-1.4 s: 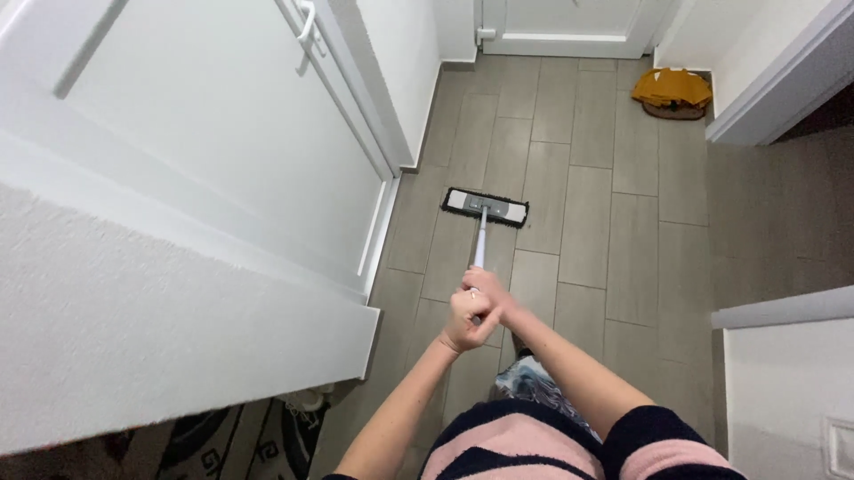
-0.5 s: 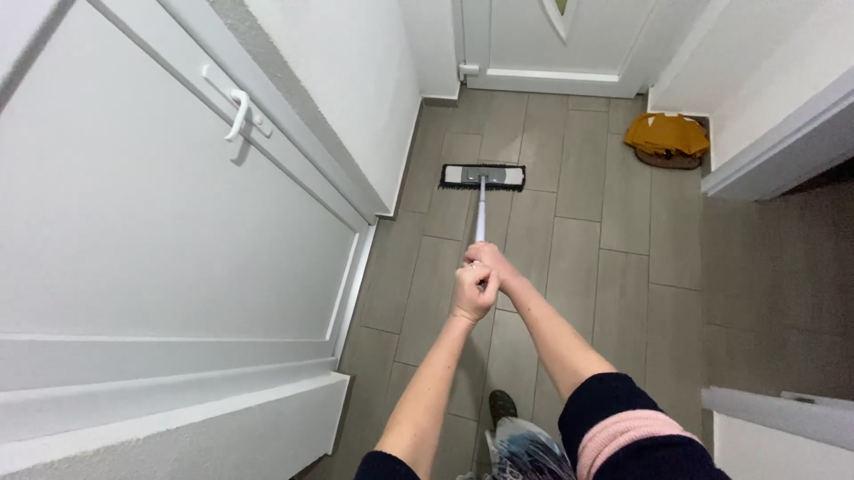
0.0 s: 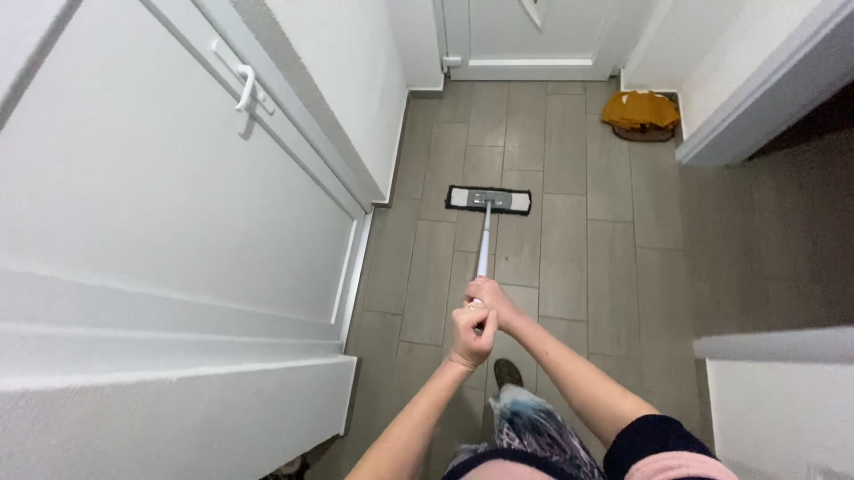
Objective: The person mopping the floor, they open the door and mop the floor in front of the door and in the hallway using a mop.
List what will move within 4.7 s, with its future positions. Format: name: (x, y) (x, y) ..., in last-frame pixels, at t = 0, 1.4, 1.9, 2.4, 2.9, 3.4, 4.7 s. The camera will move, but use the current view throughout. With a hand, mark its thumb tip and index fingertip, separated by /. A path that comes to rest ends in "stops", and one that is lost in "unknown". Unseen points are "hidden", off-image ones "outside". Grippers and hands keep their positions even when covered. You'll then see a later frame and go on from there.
flat mop with white handle: (484, 243) (508, 316) (530, 216) (548, 205) (530, 334) (501, 470) (638, 261)
left hand: (492, 308)/(483, 334) (515, 391)/(502, 417) (531, 268)/(524, 284) (558, 265)/(551, 279) (509, 432)/(493, 452) outside (641, 344)/(629, 362)
right hand: (459, 305)/(471, 307) (459, 364)/(473, 358) (487, 263)/(495, 266) (508, 260)/(517, 261) (470, 376)/(482, 381) (422, 456)/(433, 473) (568, 313)/(579, 318)

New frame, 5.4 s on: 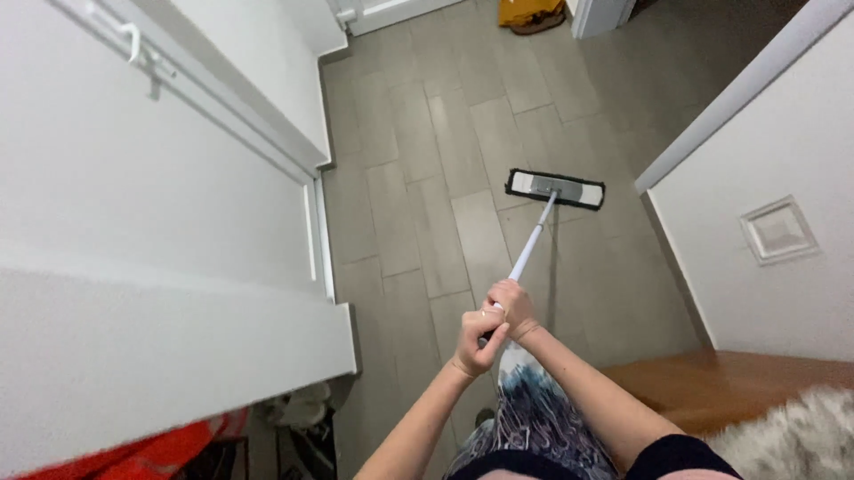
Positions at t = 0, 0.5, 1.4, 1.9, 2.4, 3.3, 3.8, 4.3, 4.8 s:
flat mop with white handle: (534, 237) (537, 277) (599, 201) (593, 254) (590, 301) (599, 331) (605, 313) (617, 298) (599, 289)
left hand: (507, 319)/(494, 342) (482, 352)/(473, 379) (558, 231)/(557, 270) (511, 289)/(515, 326) (490, 330)/(489, 370) (503, 326)/(484, 361) (520, 296)/(497, 318) (538, 247)/(517, 280) (525, 257)/(487, 278)
right hand: (484, 299)/(494, 307) (457, 328)/(473, 332) (541, 238)/(548, 244) (537, 290)/(538, 290) (536, 324)/(540, 323) (542, 330)/(551, 342) (553, 306)/(557, 322) (565, 306)/(571, 312) (549, 284)/(548, 304)

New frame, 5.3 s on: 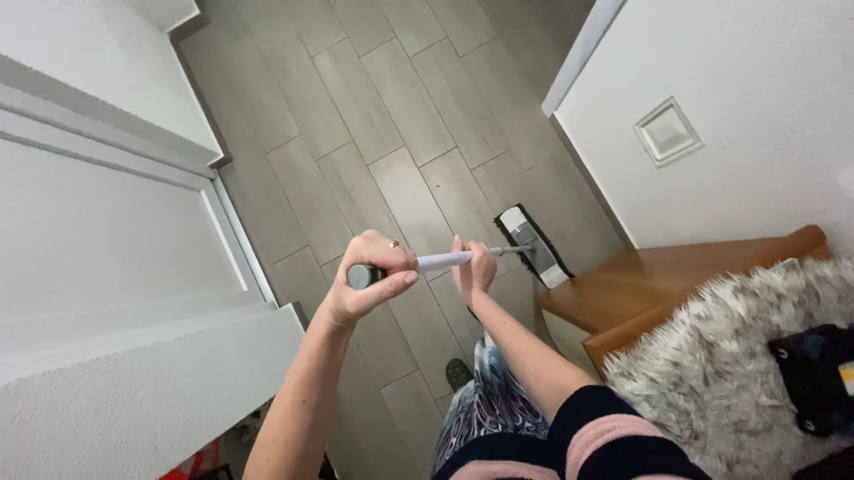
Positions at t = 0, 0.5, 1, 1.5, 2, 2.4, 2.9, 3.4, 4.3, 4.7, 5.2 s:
flat mop with white handle: (494, 252) (453, 228) (401, 185) (401, 223) (409, 409) (396, 446) (344, 338) (317, 243) (328, 426) outside (302, 453)
left hand: (424, 274)/(381, 298) (396, 294)/(362, 322) (385, 266)/(372, 302) (359, 306)/(374, 347) outside outside outside (336, 349)/(348, 378) outside outside outside
right hand: (458, 241)/(460, 257) (428, 227)/(429, 244) (386, 208)/(392, 217) (387, 250)/(399, 250) (384, 387)/(401, 386) (387, 409)/(400, 416) (364, 340)/(379, 346) (346, 266)/(353, 256) (358, 438)/(376, 418) outside (357, 441)/(356, 443)

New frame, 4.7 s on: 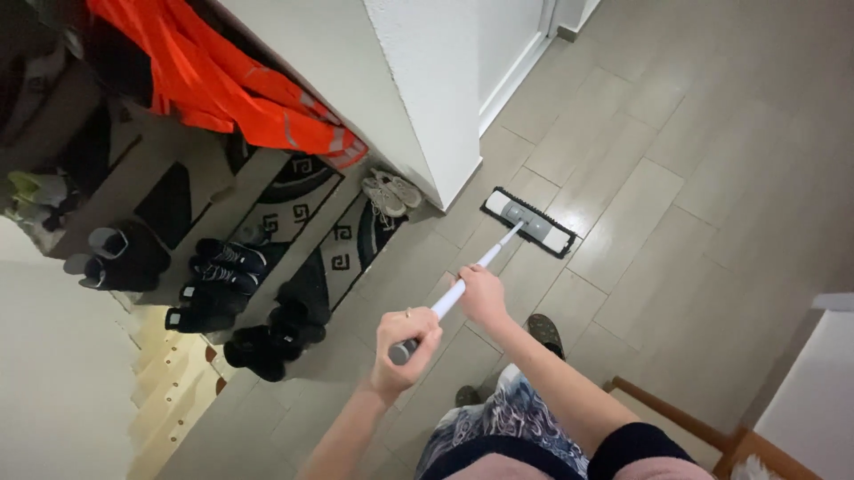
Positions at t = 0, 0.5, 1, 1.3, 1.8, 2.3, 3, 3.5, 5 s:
flat mop with white handle: (491, 253) (522, 195) (564, 113) (564, 112) (482, 232) (406, 346) (483, 277) (569, 219) (406, 428)
left hand: (441, 327)/(419, 353) (498, 276)/(485, 298) (571, 167)/(561, 192) (572, 163)/(562, 188) (439, 319)/(431, 343) (311, 462)/outside (405, 383)/(403, 410) (528, 285)/(519, 314) outside
right hand: (452, 276)/(464, 290) (495, 248)/(494, 248) (538, 167)/(542, 170) (538, 171)/(542, 170) (454, 271)/(466, 279) (392, 367)/(391, 363) (457, 323)/(457, 319) (533, 259)/(533, 258) (391, 438)/(389, 438)

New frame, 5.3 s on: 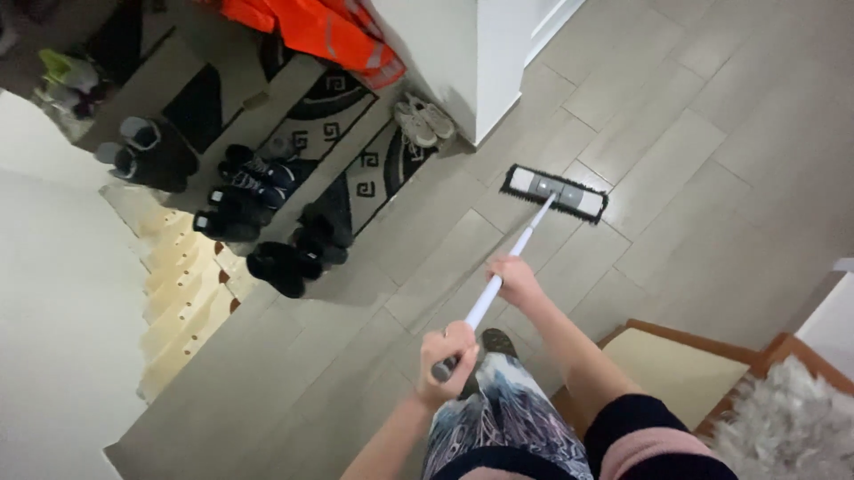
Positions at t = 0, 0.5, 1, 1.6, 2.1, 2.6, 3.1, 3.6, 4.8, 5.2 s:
flat mop with white handle: (522, 240) (550, 190) (437, 250) (302, 357) (322, 362) (454, 276) (533, 231) (462, 317) (351, 339) (378, 269)
left hand: (475, 345)/(461, 366) (511, 276)/(499, 297) (365, 354)/(351, 378) outside outside (346, 378)/(349, 405) (473, 312)/(462, 338) (369, 411)/(350, 431) outside (311, 382)/(301, 407)
right hand: (492, 280)/(494, 283) (515, 232)/(522, 233) (420, 280)/(427, 283) (297, 369)/(303, 373) (311, 393)/(316, 394) (446, 312)/(452, 316) (510, 271)/(513, 270) (436, 331)/(437, 335) (365, 354)/(362, 356) (398, 299)/(396, 296)

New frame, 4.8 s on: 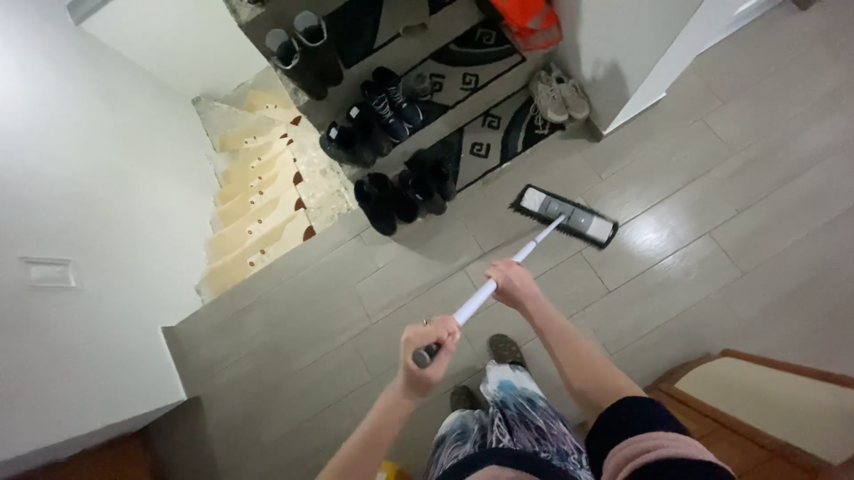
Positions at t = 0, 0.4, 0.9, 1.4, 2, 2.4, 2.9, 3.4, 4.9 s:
flat mop with white handle: (526, 251) (559, 194) (540, 202) (423, 274) (308, 341) (278, 358) (359, 317) (460, 244) (339, 346)
left hand: (456, 335)/(444, 354) (517, 266)/(505, 287) (497, 290)/(491, 301) (325, 368)/(319, 385) (157, 456)/(156, 476) outside (216, 422)/(223, 437) (378, 336)/(382, 363) (165, 471)/outside
right hand: (493, 285)/(492, 285) (532, 244)/(531, 240) (516, 245)/(519, 248) (400, 294)/(410, 305) (300, 354)/(306, 361) (272, 375)/(275, 383) (344, 348)/(350, 349) (458, 289)/(459, 289) (320, 369)/(326, 372)

